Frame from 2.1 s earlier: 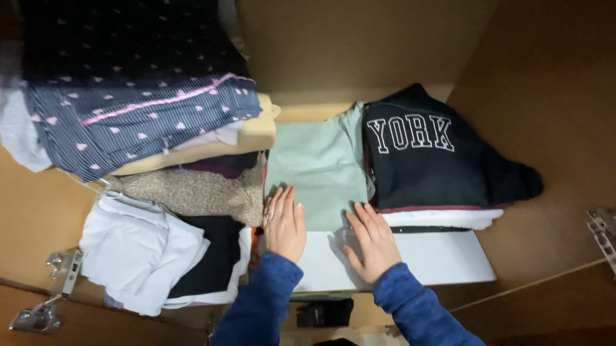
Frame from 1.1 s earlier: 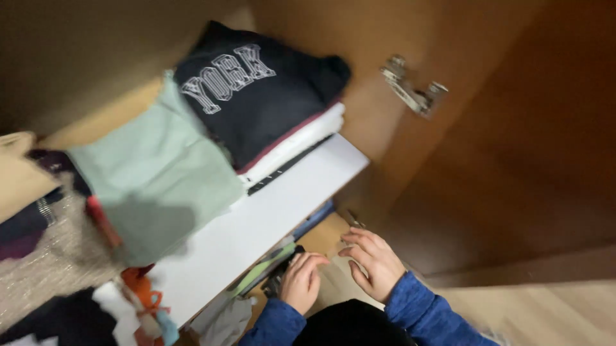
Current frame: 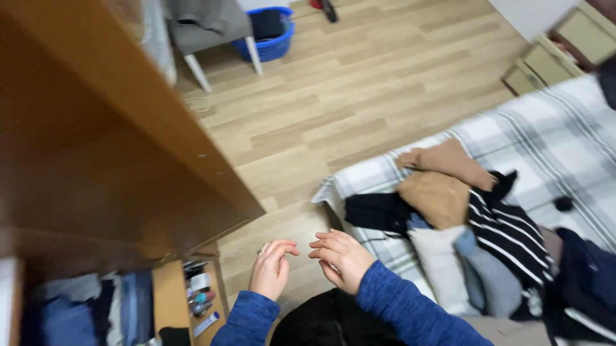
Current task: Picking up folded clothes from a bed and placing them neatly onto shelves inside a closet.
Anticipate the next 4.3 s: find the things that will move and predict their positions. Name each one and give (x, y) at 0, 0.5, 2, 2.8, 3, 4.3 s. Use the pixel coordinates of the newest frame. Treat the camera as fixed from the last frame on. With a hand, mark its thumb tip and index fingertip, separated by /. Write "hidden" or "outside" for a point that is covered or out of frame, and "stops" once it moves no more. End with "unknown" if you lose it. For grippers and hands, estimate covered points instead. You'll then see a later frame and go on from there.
beige drawstring shorts: (510, 334) (510, 334) outside outside outside outside
left hand: (279, 261)/(296, 256) (392, 280)/(410, 283) (421, 320)/(429, 328) (422, 320)/(433, 327) (427, 320)/(436, 327) (430, 314)/(437, 322)
right hand: (322, 261)/(311, 257) (443, 302)/(437, 295) outside outside outside outside

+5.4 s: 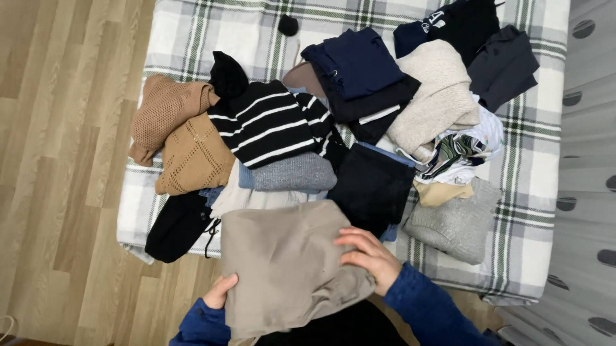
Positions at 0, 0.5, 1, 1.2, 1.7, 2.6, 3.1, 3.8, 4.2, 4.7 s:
beige drawstring shorts: (289, 264) (248, 268) (278, 246) (279, 267) (251, 245) (223, 272) (230, 282) (237, 292) (234, 284) (186, 334)
black trousers: (373, 187) (373, 187) (373, 187) (373, 187) (373, 187) (373, 187) (372, 190) (373, 189) (370, 186) (306, 185)
folded blue jeans: (387, 156) (387, 156) (387, 156) (387, 156) (387, 156) (387, 156) (351, 229) (353, 230) (353, 234) (294, 255)
left hand: (236, 275)/(248, 265) (236, 281)/(244, 266) (263, 272)/(262, 251) (249, 268)/(258, 258) (228, 269)/(240, 256) (192, 306)/(207, 283) (209, 307)/(221, 289) (218, 319)/(229, 302) (215, 309)/(229, 290) outside/(179, 340)
right hand: (342, 280)/(339, 262) (331, 289)/(325, 289) (302, 270)/(305, 252) (302, 275)/(306, 255) (310, 258)/(317, 248) (310, 277)/(301, 263) (375, 217)/(386, 215) (394, 199)/(389, 204) (388, 205)/(400, 204) (338, 192)/(336, 166)

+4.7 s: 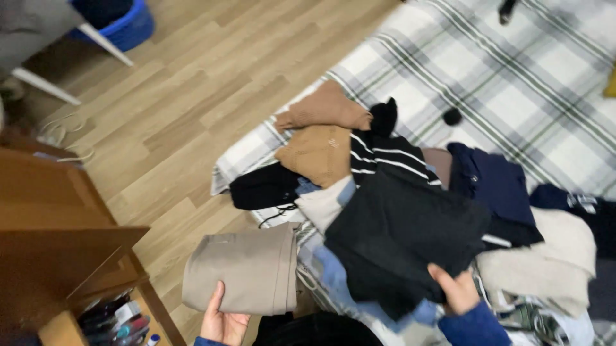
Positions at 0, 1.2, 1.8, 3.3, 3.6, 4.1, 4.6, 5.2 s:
beige drawstring shorts: (243, 271) (153, 321) outside hidden outside outside outside outside
black trousers: (404, 240) (334, 144) stops
folded blue jeans: (345, 284) (310, 180) stops
left hand: (220, 282)/(231, 271) (167, 344)/(171, 322) outside unknown
right hand: (431, 267)/(439, 246) (176, 315)/(187, 290) outside unknown

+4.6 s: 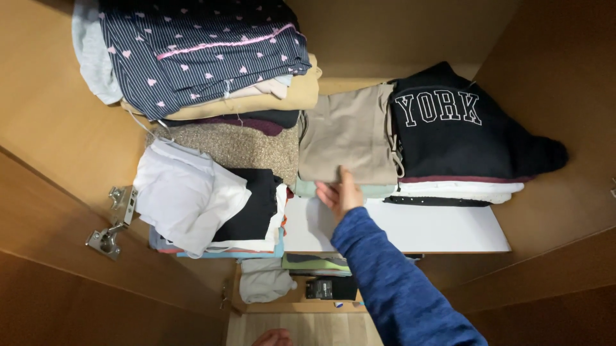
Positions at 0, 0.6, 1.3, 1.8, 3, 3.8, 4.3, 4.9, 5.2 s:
right hand: (344, 166)/(337, 173) (338, 177)/(325, 189) (354, 182)/(361, 157) (396, 339)/(395, 323) outside outside outside outside outside

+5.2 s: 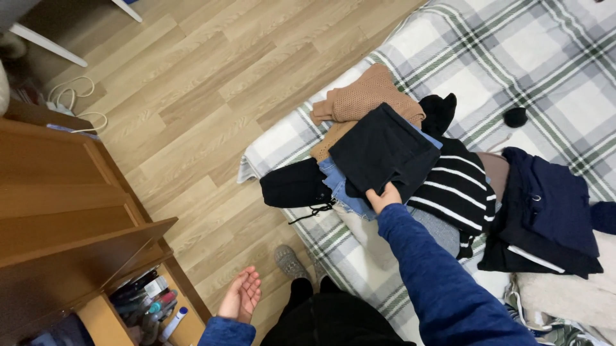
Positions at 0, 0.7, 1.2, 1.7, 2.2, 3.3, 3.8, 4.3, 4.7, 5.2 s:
black trousers: (385, 154) (378, 164) (275, 220) (217, 249) (88, 291) (173, 244) (196, 242) (179, 261) (200, 272) (283, 259)
left hand: (246, 273)/(252, 268) (294, 248)/(294, 228) (242, 216)/(237, 195) (94, 300)/(144, 256) outside (109, 265)/(100, 267) (156, 241)/(158, 245) (96, 273)/(91, 281) (148, 277)/(135, 246) (217, 232)/(216, 199)
right hand: (370, 189)/(376, 182) (357, 183)/(365, 169) (273, 247)/(260, 196) (254, 248)/(249, 213) (195, 293)/(193, 275) (184, 236)/(177, 227) (185, 242)/(173, 231) (232, 237)/(238, 214) (243, 282)/(242, 231) (355, 216)/(344, 205)

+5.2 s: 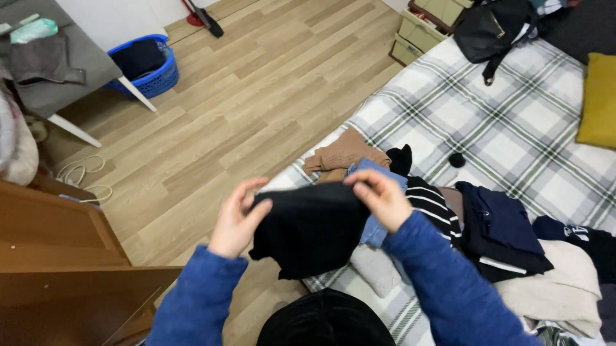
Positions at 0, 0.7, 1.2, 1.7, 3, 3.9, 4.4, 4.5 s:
black trousers: (310, 229) (409, 166) (369, 237) (372, 231) (358, 190) (349, 205) (351, 217) (349, 217)
left hand: (269, 204)/(268, 182) (347, 199)/(364, 192) (344, 306)/(347, 287) (342, 295)/(349, 284) (303, 283)/(308, 282) (302, 297)/(307, 297) (297, 304)/(303, 303) (296, 304)/(302, 304)
right hand: (355, 187)/(347, 183) (476, 210)/(452, 198) (405, 302)/(392, 282) (420, 298)/(413, 287) (357, 231)/(358, 209) (336, 255)/(334, 229) (379, 219)/(385, 217) (374, 216)/(381, 218)

